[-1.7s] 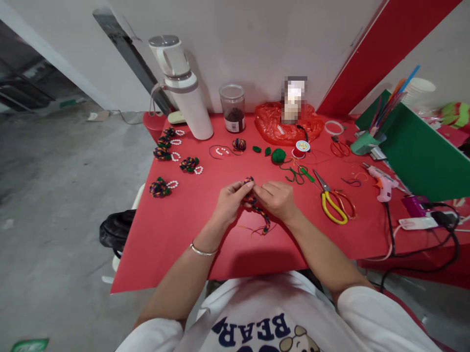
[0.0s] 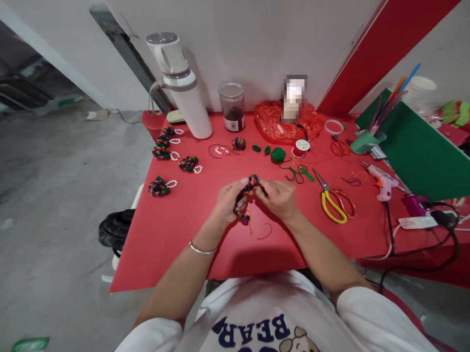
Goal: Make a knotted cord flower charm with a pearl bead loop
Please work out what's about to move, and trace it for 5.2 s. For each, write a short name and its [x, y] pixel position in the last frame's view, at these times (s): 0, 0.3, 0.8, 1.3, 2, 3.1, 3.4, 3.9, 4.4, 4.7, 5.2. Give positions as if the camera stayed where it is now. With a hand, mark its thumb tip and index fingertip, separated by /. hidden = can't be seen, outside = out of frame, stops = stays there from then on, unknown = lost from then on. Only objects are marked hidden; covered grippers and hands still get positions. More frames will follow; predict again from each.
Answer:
multicolored knotted cord flower: [247, 194] [244, 197] [246, 195] [252, 190] [251, 193] [254, 192] [255, 189] [254, 186] [249, 191] [248, 188] [247, 182]
left hand: [250, 180]/[250, 191] [253, 182]/[246, 190] [253, 183]/[249, 189] [253, 185]/[248, 187] [248, 185]/[247, 182] [254, 185]/[251, 173] [256, 192]/[253, 174] [252, 188]/[249, 184] [251, 187]/[251, 190] [249, 186]/[252, 188] [249, 182]/[250, 182]

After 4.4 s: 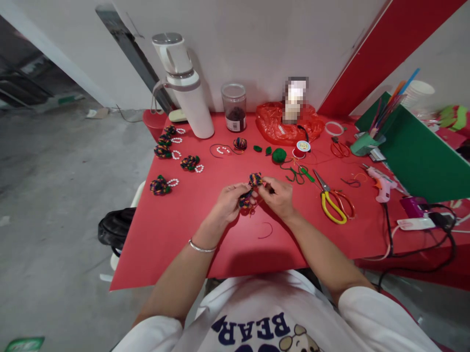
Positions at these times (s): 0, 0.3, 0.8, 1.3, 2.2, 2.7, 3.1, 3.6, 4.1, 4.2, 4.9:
multicolored knotted cord flower: [250, 191] [250, 188] [249, 181] [253, 182] [254, 179] [252, 182] [251, 184] [249, 182] stops
left hand: [253, 187]/[253, 190] [251, 185]/[253, 188] [251, 182]/[251, 182] [253, 185]/[252, 171] [257, 190]/[250, 184] [252, 190]/[253, 185] [249, 186]/[251, 182] [249, 185]/[247, 174] stops
right hand: [261, 183]/[258, 182] [258, 186]/[257, 182] [253, 187]/[253, 187] [255, 184]/[257, 188] [257, 183]/[256, 181] [258, 186]/[254, 185] [259, 186]/[252, 186] [259, 186]/[253, 180] [253, 186]/[251, 176] stops

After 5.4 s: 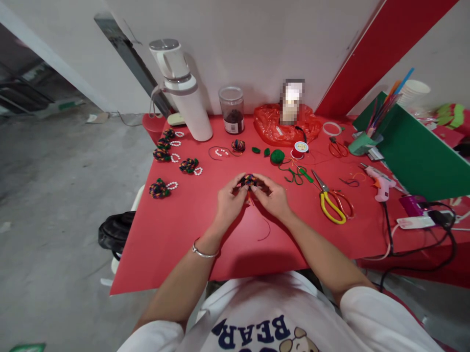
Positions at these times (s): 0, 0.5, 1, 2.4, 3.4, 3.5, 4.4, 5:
multicolored knotted cord flower: [249, 182] [242, 180] [234, 177] [242, 187] [256, 198] stops
thin red thread: [269, 229] [269, 229] [272, 219] [277, 186] [304, 191] [309, 193] [306, 188] [283, 180]
left hand: [248, 187]/[246, 174] [239, 181]/[240, 173] [232, 181]/[234, 175] [240, 189]/[246, 182] [254, 210]/[262, 202] [255, 213]/[262, 205] [281, 176]/[272, 178] [278, 173]/[271, 176]
right hand: [253, 187]/[250, 175] [258, 186]/[255, 170] [250, 194]/[246, 192] [298, 166]/[293, 161] [297, 161]/[286, 162] [296, 161]/[284, 164] [309, 148]/[297, 150] [272, 170]/[268, 168]

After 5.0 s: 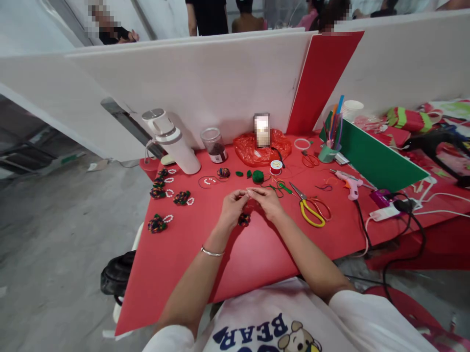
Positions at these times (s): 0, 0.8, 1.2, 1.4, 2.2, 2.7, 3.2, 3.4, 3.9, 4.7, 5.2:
thin red thread: [249, 200] [253, 199] [250, 198] [246, 200] [246, 208] [243, 208] [241, 196] [236, 197] [234, 197] [243, 202] [243, 206]
sewing needle: hidden hidden hidden hidden hidden hidden [233, 186] [230, 184] [229, 180] [225, 178] [228, 181]
left hand: [253, 193]/[250, 196] [248, 192]/[248, 197] [246, 195]/[246, 199] [240, 198]/[244, 203] [269, 194]/[271, 195] [253, 181]/[249, 184] [230, 180]/[228, 185] [226, 178]/[227, 182] [229, 182]/[231, 185] [225, 179]/[226, 185] [229, 182]/[230, 187]
right hand: [248, 191]/[247, 189] [251, 195]/[249, 196] [249, 197]/[248, 200] [245, 201]/[244, 204] [246, 206]/[245, 208] [246, 206]/[245, 208] [243, 192]/[241, 188] [236, 192]/[234, 194] [236, 191]/[235, 195] [243, 189]/[242, 189] [246, 205]/[247, 206]

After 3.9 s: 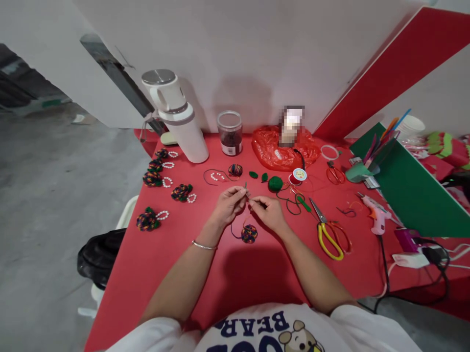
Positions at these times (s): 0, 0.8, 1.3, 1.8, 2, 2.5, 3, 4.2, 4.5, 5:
thin red thread: [248, 208] [257, 216] [255, 218] [252, 195] [251, 197] [252, 198] [252, 194] [250, 194] stops
right hand: [251, 202]/[248, 205] [259, 199]/[257, 198] [258, 218]/[258, 219] [254, 191]/[251, 183] [252, 193]/[249, 188] [255, 191]/[254, 196] [255, 187]/[252, 186] [252, 187]/[250, 187] [251, 194]/[248, 181] [250, 193]/[248, 193]

